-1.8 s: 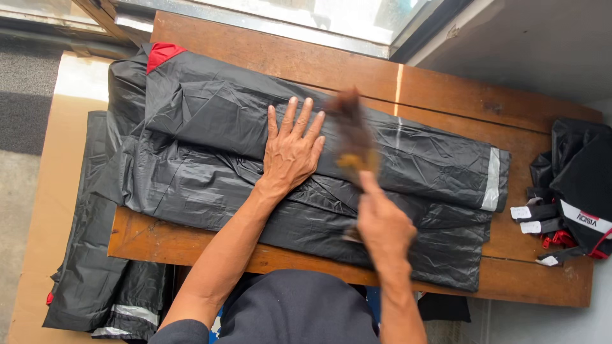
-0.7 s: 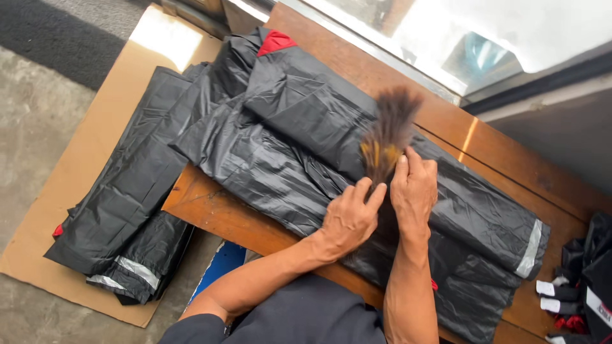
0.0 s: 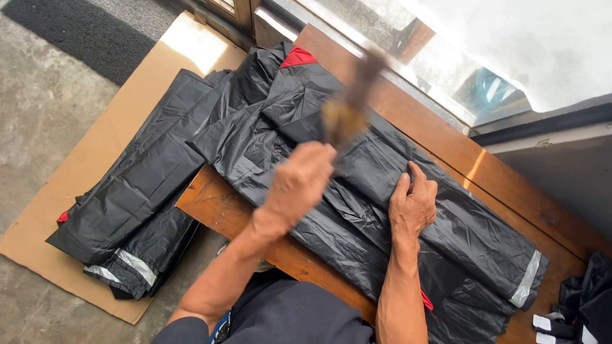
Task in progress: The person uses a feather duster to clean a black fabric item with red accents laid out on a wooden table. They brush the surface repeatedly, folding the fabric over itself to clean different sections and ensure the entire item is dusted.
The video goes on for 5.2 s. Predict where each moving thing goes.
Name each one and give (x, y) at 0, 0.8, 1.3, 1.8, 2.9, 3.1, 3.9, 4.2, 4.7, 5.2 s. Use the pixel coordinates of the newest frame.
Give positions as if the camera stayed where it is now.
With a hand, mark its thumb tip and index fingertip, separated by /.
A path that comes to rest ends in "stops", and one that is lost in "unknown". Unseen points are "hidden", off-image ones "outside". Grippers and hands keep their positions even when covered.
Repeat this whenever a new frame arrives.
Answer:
feather duster: (344, 117) (431, 200) (414, 247) (466, 265) (527, 330) (448, 281) (439, 252) outside (457, 252) (489, 261)
black rain pants with red accents: (354, 186) (354, 186) (354, 186) (361, 200) (368, 197) (362, 196) (353, 195) (361, 198) (367, 200) (326, 178)
left hand: (331, 165)/(339, 151) (388, 233)/(400, 223) (383, 190)/(392, 188) (402, 158)/(422, 165) (389, 172)/(423, 176) (388, 170)/(424, 173) (414, 183)/(430, 161) (402, 193)/(420, 201) (431, 257)/(440, 246) (402, 230)/(415, 201)
right hand: (406, 176)/(411, 165) (385, 228)/(392, 203) (408, 289)/(411, 301) (460, 290)/(464, 274) (504, 343)/(500, 334) (440, 313)/(447, 295) (442, 296)/(448, 276) outside (442, 298)/(461, 280) (461, 288)/(481, 276)

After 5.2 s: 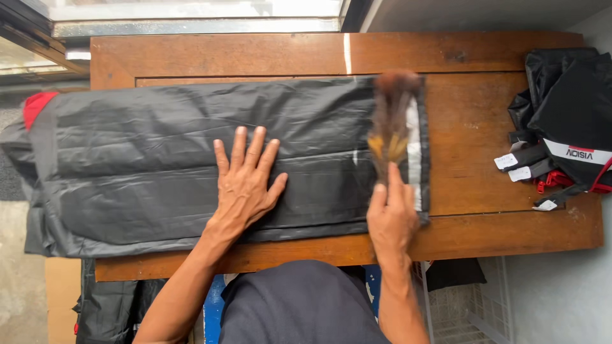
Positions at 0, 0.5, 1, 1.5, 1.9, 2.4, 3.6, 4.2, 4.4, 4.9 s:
feather duster: (390, 145) (324, 169) (419, 140) (438, 142) (321, 117) (317, 123) (443, 122) (442, 125) (356, 130) (414, 133)
black rain pants with red accents: (225, 164) (220, 161) (226, 126) (233, 123) (242, 138) (242, 139) (255, 143) (261, 143) stops
left hand: (286, 173)/(276, 140) (309, 177)/(294, 139) (337, 143)/(324, 102) (333, 153)/(322, 115) (341, 166)/(330, 140) (340, 170)/(331, 144) (308, 142)/(290, 108) (315, 151)/(301, 116) (311, 158)/(296, 124) (324, 210)/(325, 167)
right hand: (381, 187)/(390, 165) (343, 204)/(338, 185) (405, 189)/(416, 170) (427, 180)/(432, 163) (336, 158)/(331, 138) (334, 161)/(330, 146) (429, 160)/(435, 145) (436, 154)/(441, 139) (358, 167)/(359, 150) (409, 167)/(416, 151)

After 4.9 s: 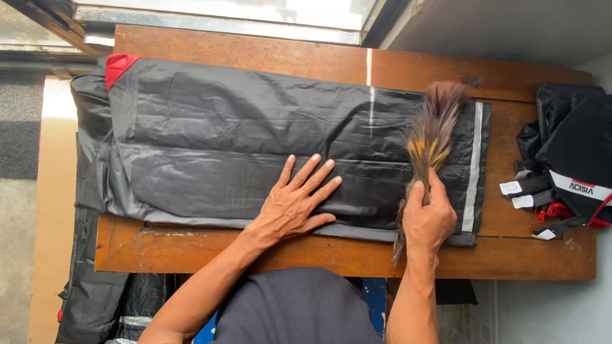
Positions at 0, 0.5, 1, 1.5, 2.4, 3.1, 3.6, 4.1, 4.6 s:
feather duster: (429, 153) (410, 150) (375, 158) (466, 157) (409, 139) (283, 176) (232, 153) (176, 98) (161, 166)
black rain pants with red accents: (279, 151) (279, 151) (279, 151) (279, 151) (294, 141) (276, 148) (253, 148) stops
left hand: (337, 220)/(342, 178) (338, 236)/(337, 189) (352, 228)/(327, 202) (363, 233)/(375, 195) (374, 218)/(383, 187) (305, 222)/(291, 196) (281, 224)/(284, 198) (288, 221)/(285, 199) (287, 221)/(287, 199)
right hand: (422, 185)/(430, 170) (405, 181)/(413, 166) (375, 188)/(376, 173) (454, 189)/(458, 176) (405, 173)/(407, 159) (301, 209)/(296, 193) (271, 174)/(253, 162) (219, 124)/(201, 105) (214, 172)/(191, 169)

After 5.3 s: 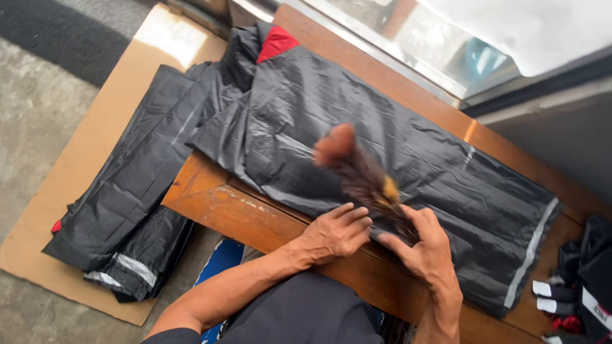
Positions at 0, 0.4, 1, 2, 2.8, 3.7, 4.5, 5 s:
feather duster: (375, 186) (425, 231) (493, 255) (485, 220) (526, 254) (511, 255) (505, 223) (486, 253)
black rain pants with red accents: (368, 167) (379, 168) (389, 179) (332, 152) (363, 149) (392, 178) stops
left hand: (366, 232)/(366, 231) (397, 229)/(378, 232) (293, 196)/(318, 187) (303, 66)/(307, 59) (430, 250)/(451, 201) (457, 254)/(473, 203) (453, 258)/(472, 210) (441, 267)/(456, 216)
right hand: (382, 237)/(398, 207) (455, 276)/(450, 257) (509, 315)/(513, 286) (471, 258)/(490, 248) (487, 285)/(501, 285) (490, 283)/(502, 272) (497, 254)/(500, 240) (478, 282)/(485, 267)

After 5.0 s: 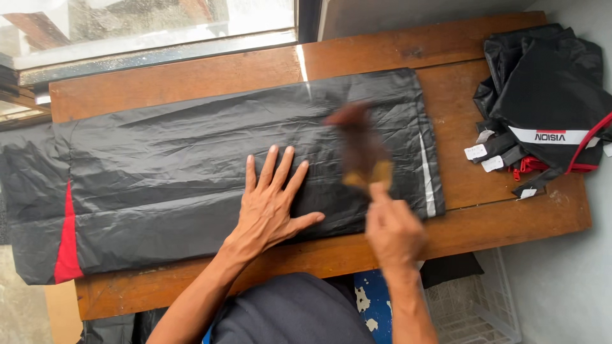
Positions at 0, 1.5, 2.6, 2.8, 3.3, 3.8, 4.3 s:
feather duster: (367, 170) (413, 135) (180, 179) (238, 139) (263, 141) (185, 157) (248, 133)
left hand: (324, 217)/(307, 162) (294, 188)/(276, 153) (145, 212)/(138, 175) (150, 209)/(141, 175) (149, 206)/(142, 173) (122, 213)/(115, 181) (162, 224)/(151, 211)
right hand: (377, 202)/(372, 185) (407, 168)/(412, 150) (205, 211)/(187, 193) (251, 172)/(241, 152) (275, 173)/(264, 155) (205, 189)/(187, 169) (258, 161)/(255, 138)

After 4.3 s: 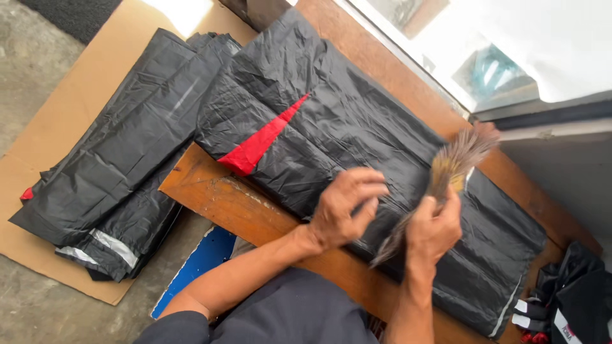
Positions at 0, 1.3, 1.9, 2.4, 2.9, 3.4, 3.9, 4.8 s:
feather duster: (447, 177) (304, 77) (412, 169) (408, 160) (405, 161) (376, 133) (522, 271) (499, 294)
black rain pants with red accents: (368, 167) (368, 167) (368, 167) (355, 156) (353, 151) (365, 164) (365, 164) (367, 177)
left hand: (377, 201)/(388, 189) (294, 140)/(301, 120) (400, 156)/(408, 130) (334, 80)/(341, 47) (305, 47)/(308, 14) (375, 151)/(372, 111) (388, 170)/(391, 134) (460, 166)/(459, 145)
right hand: (433, 201)/(448, 184) (401, 156)/(407, 146) (398, 167)/(417, 150) (395, 168)/(412, 147) (393, 168)/(410, 144) (364, 154)/(378, 129) (505, 274)/(521, 268) (482, 307)/(496, 297)

